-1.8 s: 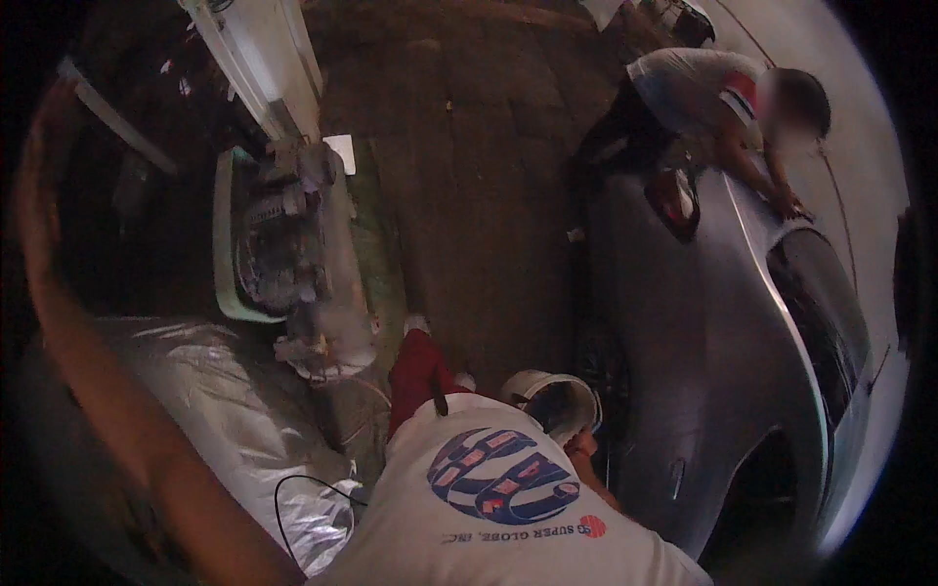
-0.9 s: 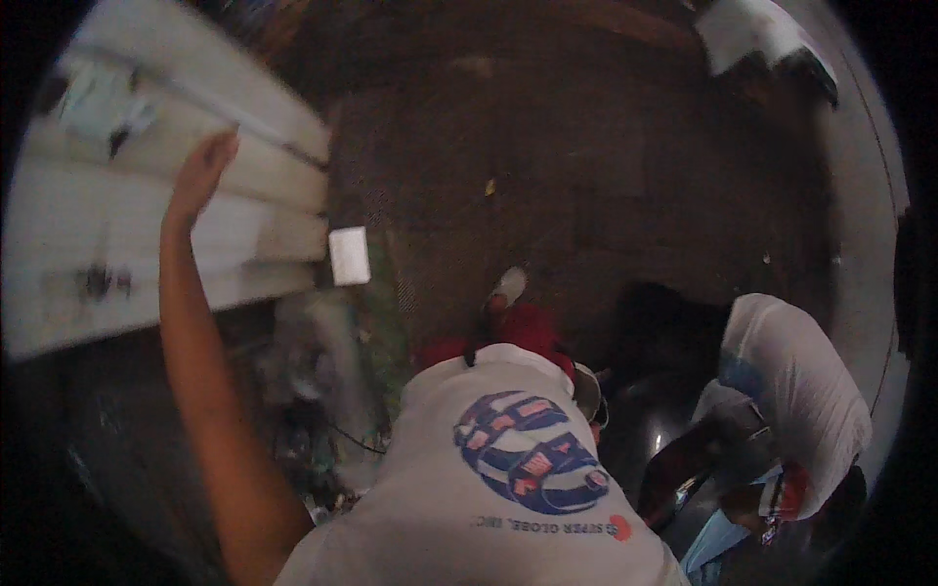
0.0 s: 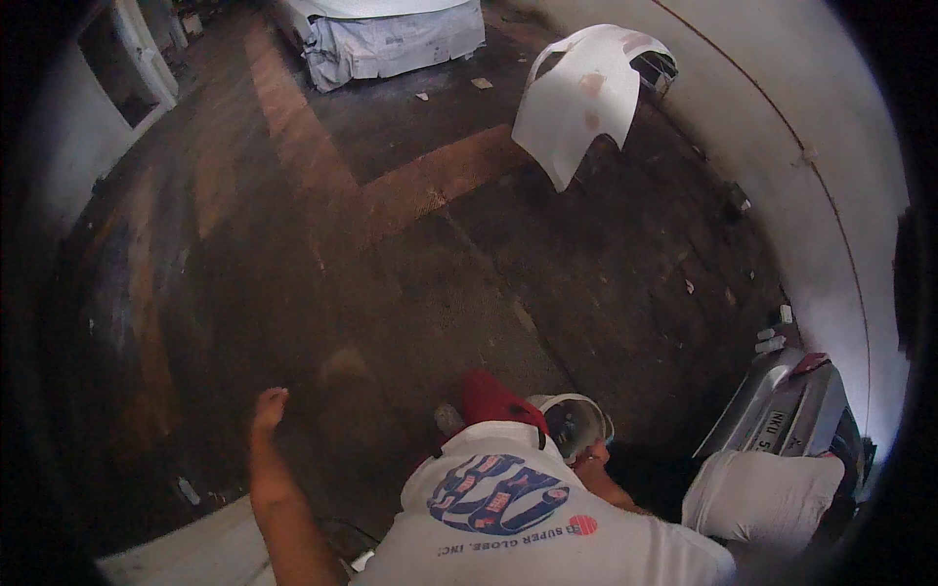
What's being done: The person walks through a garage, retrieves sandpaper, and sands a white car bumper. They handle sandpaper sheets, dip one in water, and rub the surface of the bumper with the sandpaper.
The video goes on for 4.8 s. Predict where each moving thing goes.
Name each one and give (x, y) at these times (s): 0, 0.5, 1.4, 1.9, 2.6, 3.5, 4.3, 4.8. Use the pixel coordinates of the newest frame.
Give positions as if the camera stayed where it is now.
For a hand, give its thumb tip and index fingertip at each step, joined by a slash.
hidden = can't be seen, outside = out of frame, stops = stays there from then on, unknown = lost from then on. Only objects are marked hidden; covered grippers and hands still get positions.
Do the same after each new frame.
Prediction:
white plastic bucket: (573, 425) (516, 317) (472, 185) (465, 153) (507, 109) (531, 85) stops
left hand: (284, 393)/(285, 398) (270, 298)/(268, 308) (316, 74)/(313, 82) (371, 57)/(367, 64) (448, 18)/(445, 21) (475, 13)/(472, 16) (475, 34)/(472, 35) (462, 60)/(462, 64)
right hand: (598, 432)/(593, 436) (546, 302)/(540, 311) (483, 165)/(479, 171) (478, 135)/(475, 141) (517, 92)/(518, 100) (519, 67)/(525, 72) (408, 64)/(406, 71) (375, 80)/(376, 83)

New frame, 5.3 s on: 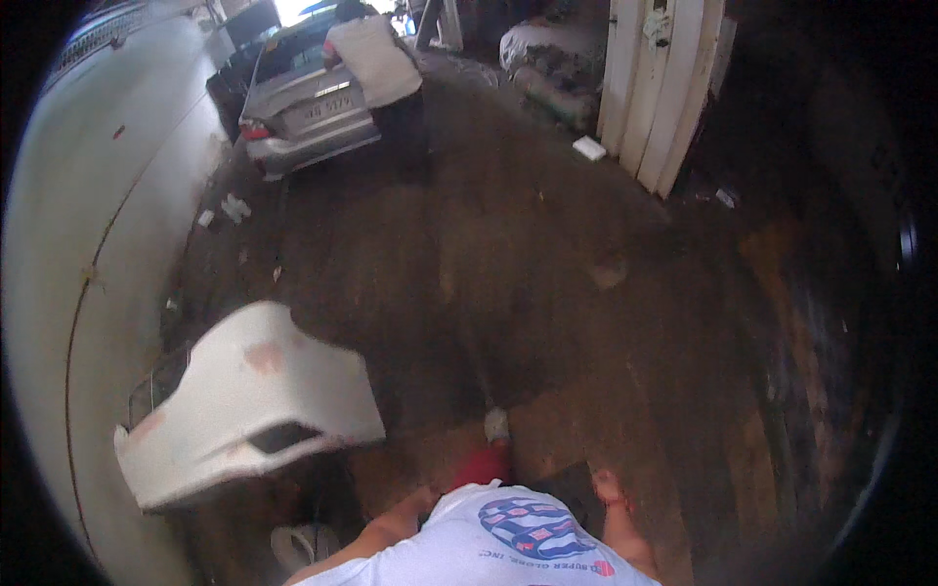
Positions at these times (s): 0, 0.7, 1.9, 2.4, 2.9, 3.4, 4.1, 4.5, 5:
left hand: (448, 486)/(447, 483) (484, 305)/(481, 315) (480, 135)/(478, 143) (470, 102)/(470, 109) (461, 74)/(461, 78) (455, 62)/(454, 67) (433, 48)/(433, 53) (428, 44)/(428, 49) (422, 40)/(422, 43)
right hand: (592, 474)/(589, 476) (627, 333)/(627, 334) (581, 151)/(586, 157) (523, 65)/(526, 68) (530, 88)/(533, 91) (507, 59)/(510, 61) (487, 51)/(490, 53) (476, 44)/(479, 46) (439, 23)/(440, 24)

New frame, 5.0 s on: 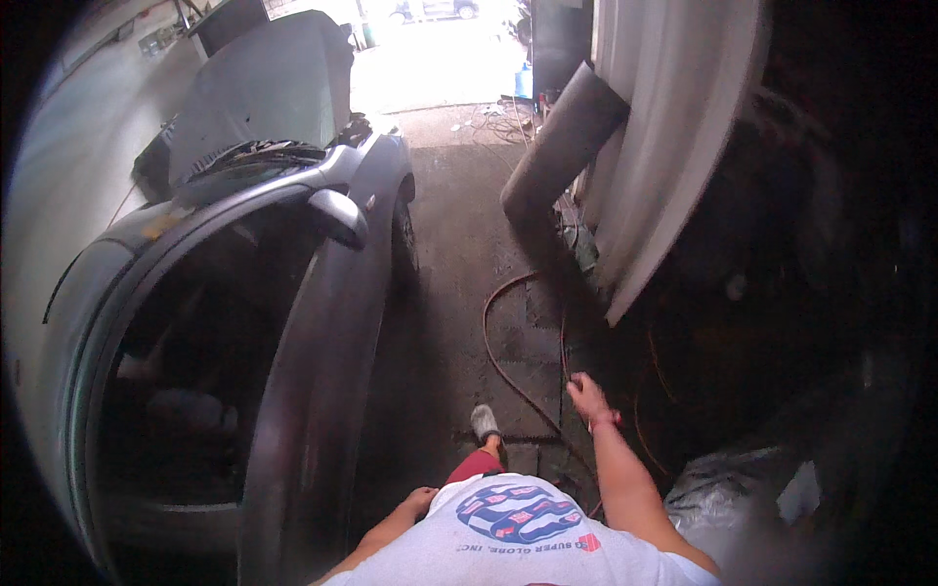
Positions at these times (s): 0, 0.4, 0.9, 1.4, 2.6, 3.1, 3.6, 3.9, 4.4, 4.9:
left hand: (442, 486)/(441, 492) (425, 357)/(424, 364) (442, 257)/(441, 269) (431, 199)/(431, 211) (466, 114)/(464, 120) (502, 75)/(499, 78) (548, 77)/(549, 80) (598, 50)/(603, 51) (659, 26)/(663, 21) (683, 35)/(686, 26)
right hand: (571, 387)/(576, 380) (592, 447)/(598, 446) (552, 208)/(557, 213) (523, 176)/(528, 184) (529, 120)/(532, 126) (542, 110)/(544, 115) (570, 118)/(573, 122) (571, 110)/(573, 113) (551, 99)/(551, 102) (547, 89)/(546, 92)

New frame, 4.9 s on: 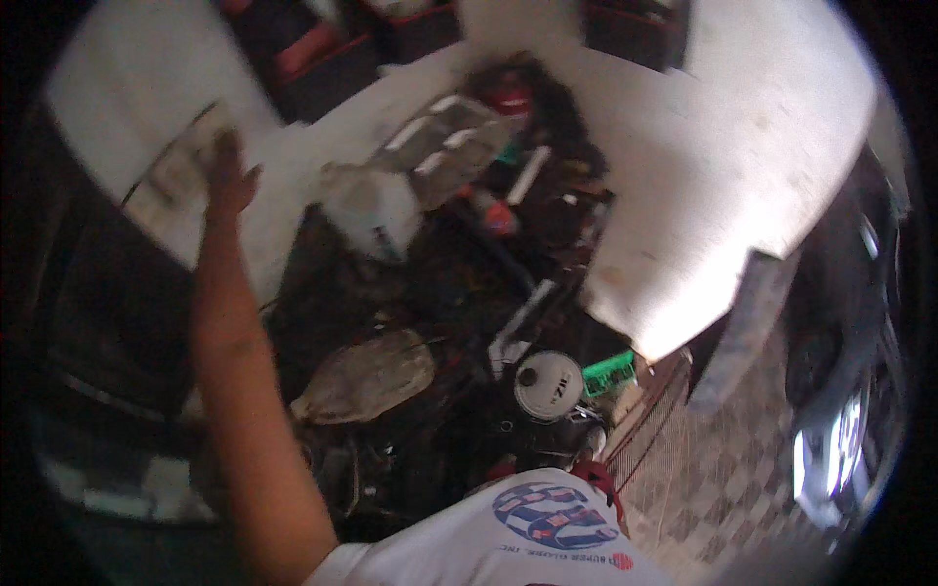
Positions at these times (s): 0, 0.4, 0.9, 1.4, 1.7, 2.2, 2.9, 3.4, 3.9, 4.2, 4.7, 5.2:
left hand: (272, 165)/(250, 134) (253, 172)/(232, 141) unknown
right hand: (618, 511)/(616, 509) (626, 504)/(624, 502) (624, 498)/(622, 498) (627, 503)/(627, 505) (642, 484)/(642, 485) (708, 517)/(704, 518) (766, 500)/(762, 502) (827, 391)/(824, 394) (834, 272)/(833, 274) (829, 261)/(829, 265) (819, 212)/(818, 216) (811, 171)/(809, 171)

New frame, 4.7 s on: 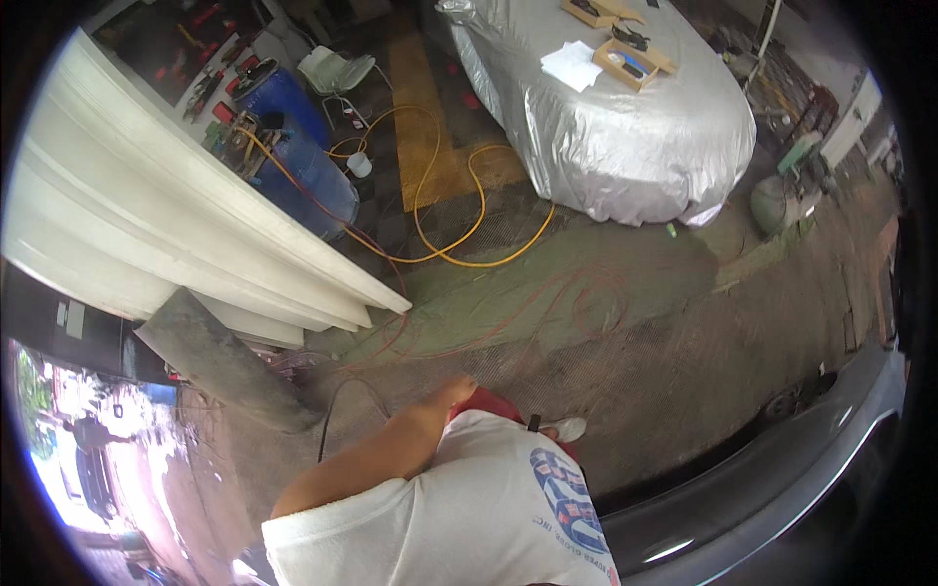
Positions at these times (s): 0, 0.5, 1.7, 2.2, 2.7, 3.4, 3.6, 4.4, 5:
left hand: (479, 387)/(474, 386) (587, 368)/(586, 365) (792, 265)/(786, 265) (838, 236)/(831, 234) (856, 247)/(851, 247) (875, 227)/(873, 227) (879, 234)/(876, 233) (892, 246)/(889, 245) unknown
right hand: (588, 483)/(591, 483) (741, 404)/(743, 400) (857, 326)/(855, 332) (830, 356)/(826, 360) (885, 304)/(882, 309) (875, 308)/(872, 312) (878, 306)/(875, 312) (895, 302)/(893, 307) unknown

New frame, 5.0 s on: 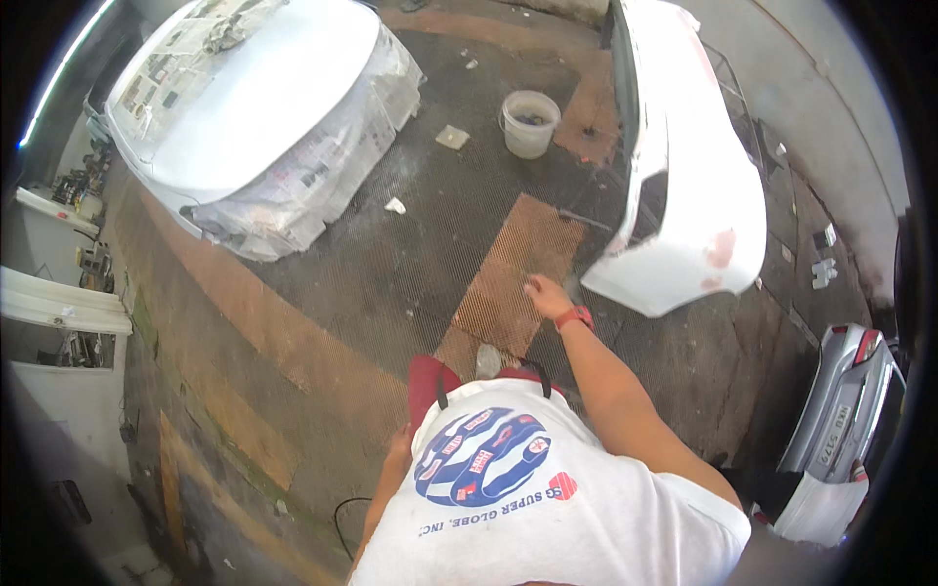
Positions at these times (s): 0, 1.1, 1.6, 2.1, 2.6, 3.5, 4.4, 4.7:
left hand: (414, 425)/(409, 426) (400, 126)/(397, 136) (440, 44)/(438, 52) (425, 2)/(422, 10) (406, 13)/(406, 19) outside outside outside
right hand: (525, 287)/(530, 278) (545, 177)/(549, 182) (519, 29)/(525, 33) (517, 41)/(521, 44) outside outside outside outside

